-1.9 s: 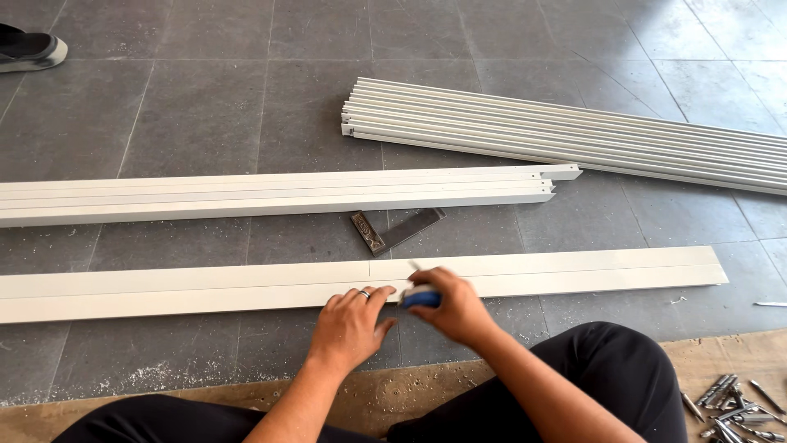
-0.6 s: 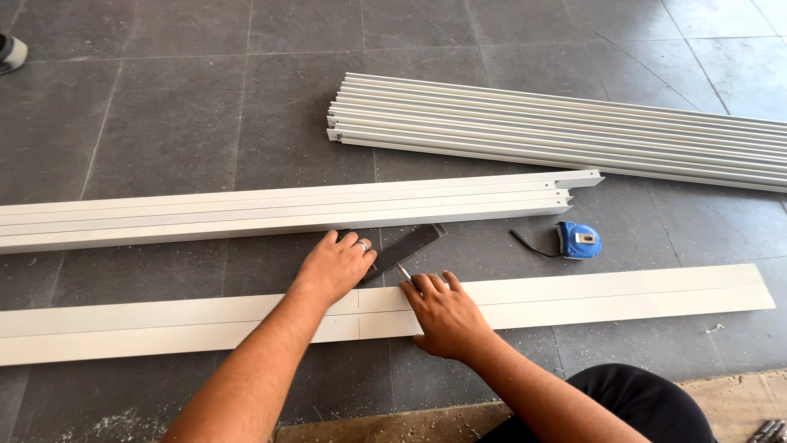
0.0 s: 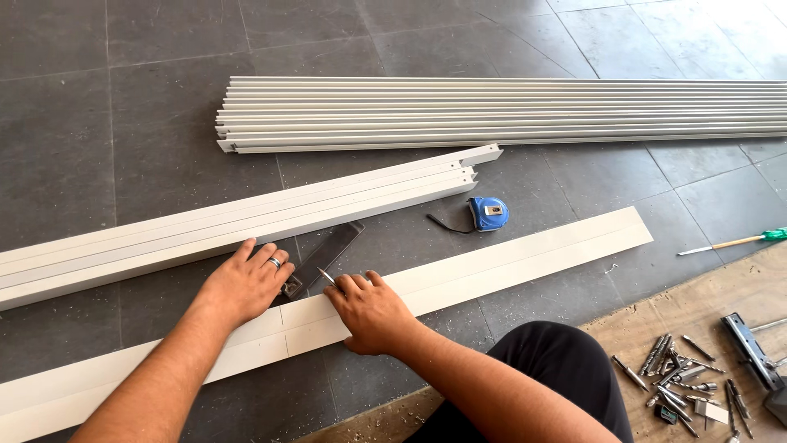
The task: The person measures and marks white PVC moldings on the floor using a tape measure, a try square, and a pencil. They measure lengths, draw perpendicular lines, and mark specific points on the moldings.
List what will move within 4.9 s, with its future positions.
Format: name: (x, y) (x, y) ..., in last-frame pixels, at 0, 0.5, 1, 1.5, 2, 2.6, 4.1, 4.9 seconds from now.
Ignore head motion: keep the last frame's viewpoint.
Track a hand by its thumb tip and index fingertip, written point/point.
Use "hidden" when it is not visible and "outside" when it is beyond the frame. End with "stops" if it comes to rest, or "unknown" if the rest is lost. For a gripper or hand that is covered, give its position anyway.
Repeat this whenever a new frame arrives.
dark metal try square: (318, 260) (288, 285) (292, 334) (294, 323) stops
dark pencil: (328, 277) (332, 276) (336, 275) (336, 273) (335, 273) (335, 273) (320, 327) (320, 302)
left hand: (269, 284)/(290, 263) (259, 325)/(259, 291) (293, 391)/(278, 362) (301, 383)/(300, 334) stops
right hand: (355, 340)/(330, 286) (349, 344)/(333, 285) (356, 343)/(338, 285) (358, 342)/(339, 284) (357, 341)/(339, 284) (357, 342)/(338, 284) (332, 332)/(324, 322) (328, 303)/(320, 293)

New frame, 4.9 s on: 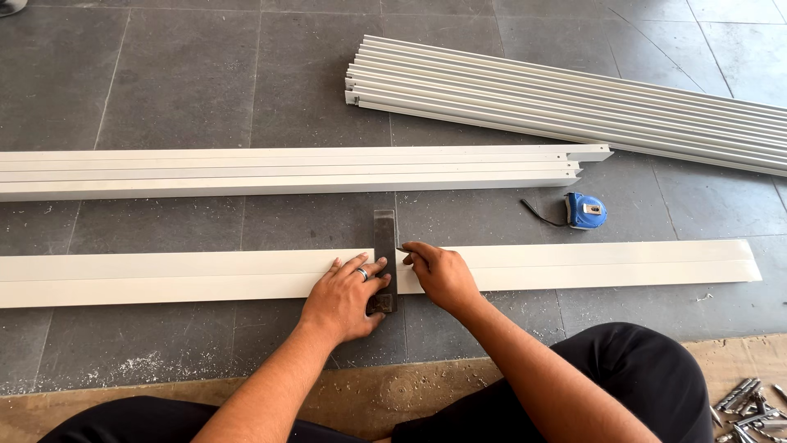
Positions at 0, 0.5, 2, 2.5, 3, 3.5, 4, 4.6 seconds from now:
dark metal try square: (385, 261) (386, 260) (387, 260) (382, 258) (338, 260) (342, 261) stops
dark pencil: (407, 252) (407, 250) (419, 235) (419, 233) (419, 235) (417, 234) (418, 234) (377, 269)
left hand: (380, 320)/(385, 279) (380, 319)/(385, 279) (381, 319)/(387, 276) (355, 312)/(383, 282) (325, 318)/(344, 281) (342, 322)/(350, 275) stops
right hand: (415, 254)/(407, 245) (414, 252)/(406, 244) (425, 252)/(415, 235) (419, 297)/(416, 236) (420, 297)/(416, 238) (420, 299)/(415, 238) (420, 299)/(414, 238) (382, 268)/(376, 260)

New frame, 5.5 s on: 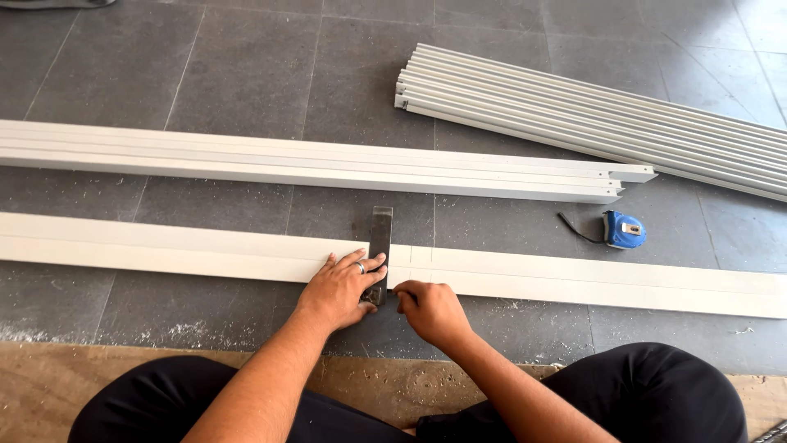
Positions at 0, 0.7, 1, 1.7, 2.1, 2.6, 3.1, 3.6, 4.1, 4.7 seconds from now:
dark metal try square: (379, 256) (378, 257) (381, 259) (382, 259) (381, 258) (381, 258) (379, 258) (370, 253) (437, 266) (480, 219)
dark pencil: (401, 292) (404, 294) (404, 251) (404, 260) (405, 261) (402, 246) (485, 250) (485, 252) (490, 240) (494, 228)
left hand: (371, 316)/(383, 272) (372, 315)/(384, 271) (373, 317)/(385, 273) (377, 318)/(387, 275) (375, 316)/(386, 273) (375, 318)/(385, 274) (369, 314)/(381, 269) (346, 283)/(339, 268) (405, 291)/(396, 282) (394, 290)/(376, 259)
right hand: (405, 290)/(398, 288) (408, 294)/(401, 289) (408, 253)/(404, 246) (406, 257)/(401, 255) (403, 257)/(399, 255) (403, 246)/(398, 244) (484, 253)/(477, 243) (488, 256)/(479, 246) (436, 276)/(433, 268) (494, 231)/(494, 218)

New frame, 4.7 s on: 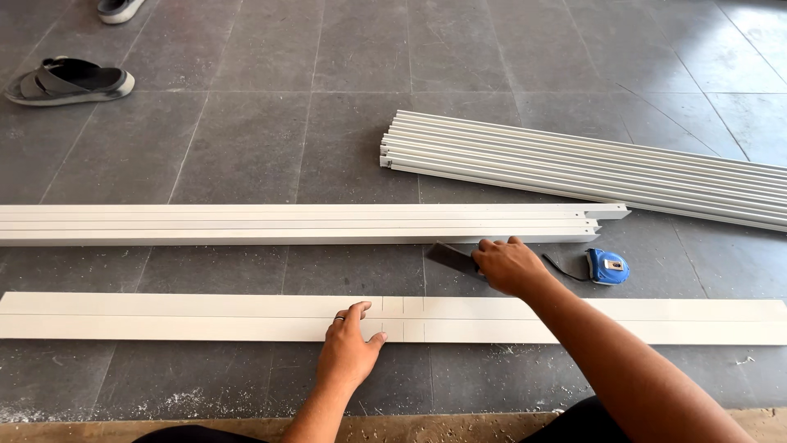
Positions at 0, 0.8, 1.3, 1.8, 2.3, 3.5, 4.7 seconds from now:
dark pencil: (478, 267) (430, 277) (425, 271) (346, 179) outside hidden hidden
flat white PVC molding: (401, 308) (397, 302) (387, 298) (239, 205) outside hidden hidden
left hand: (384, 335)/(365, 305) (378, 336)/(358, 313) (350, 306)/(348, 311) (140, 159)/(176, 145) unknown
right hand: (479, 271)/(478, 258) (437, 314)/(434, 284) (432, 311)/(428, 278) (335, 262)/(343, 206) outside unknown

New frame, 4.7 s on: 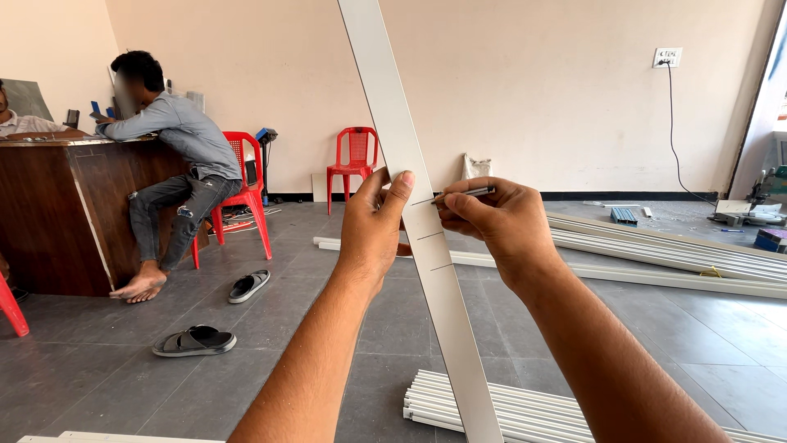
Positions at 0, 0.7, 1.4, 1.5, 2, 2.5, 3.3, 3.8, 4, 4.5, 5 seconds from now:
dark pencil: (466, 193) (465, 210) (465, 218) (470, 237) (473, 247) (471, 245) (467, 248) (458, 220) (451, 207) (437, 205) (433, 202)
right hand: (453, 198)/(451, 196) (452, 211)/(450, 208) (452, 223)/(450, 220) (456, 239)/(454, 236) (459, 250)/(458, 247) (457, 252)/(457, 248) (454, 254)/(453, 250) (464, 209)/(449, 217) (453, 204)/(439, 207) (444, 198)/(435, 207) (445, 195)/(442, 210)

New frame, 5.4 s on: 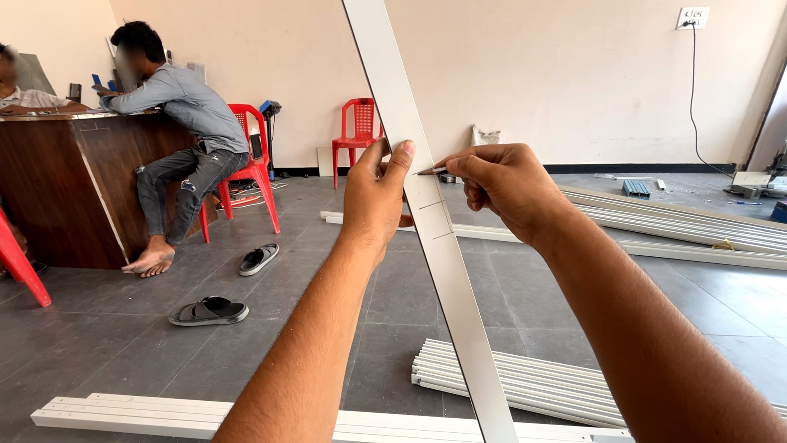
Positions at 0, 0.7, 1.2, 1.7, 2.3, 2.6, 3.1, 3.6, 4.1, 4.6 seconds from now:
dark pencil: (440, 170) (440, 191) (440, 214) (440, 218) (437, 222) (440, 233) (423, 220) (401, 275) (395, 276) (394, 277)
flat white PVC molding: (429, 206) (424, 206) (419, 206) (419, 209) (415, 207) (413, 208) (391, 258) (358, 288) stops
left hand: (409, 143)/(406, 145) (403, 143)/(405, 148) (399, 146)/(400, 148) (397, 145)/(398, 146) (391, 148)/(394, 149) (389, 147)/(392, 149) (344, 190)/(367, 188) (297, 226)/(331, 221) stops
right hand: (452, 161)/(443, 173) (449, 182)/(445, 188) (449, 204)/(443, 211) (451, 212)/(447, 216) (446, 217)/(444, 222) (451, 228)/(448, 234) (434, 227)/(433, 222) (385, 273)/(377, 267) stops

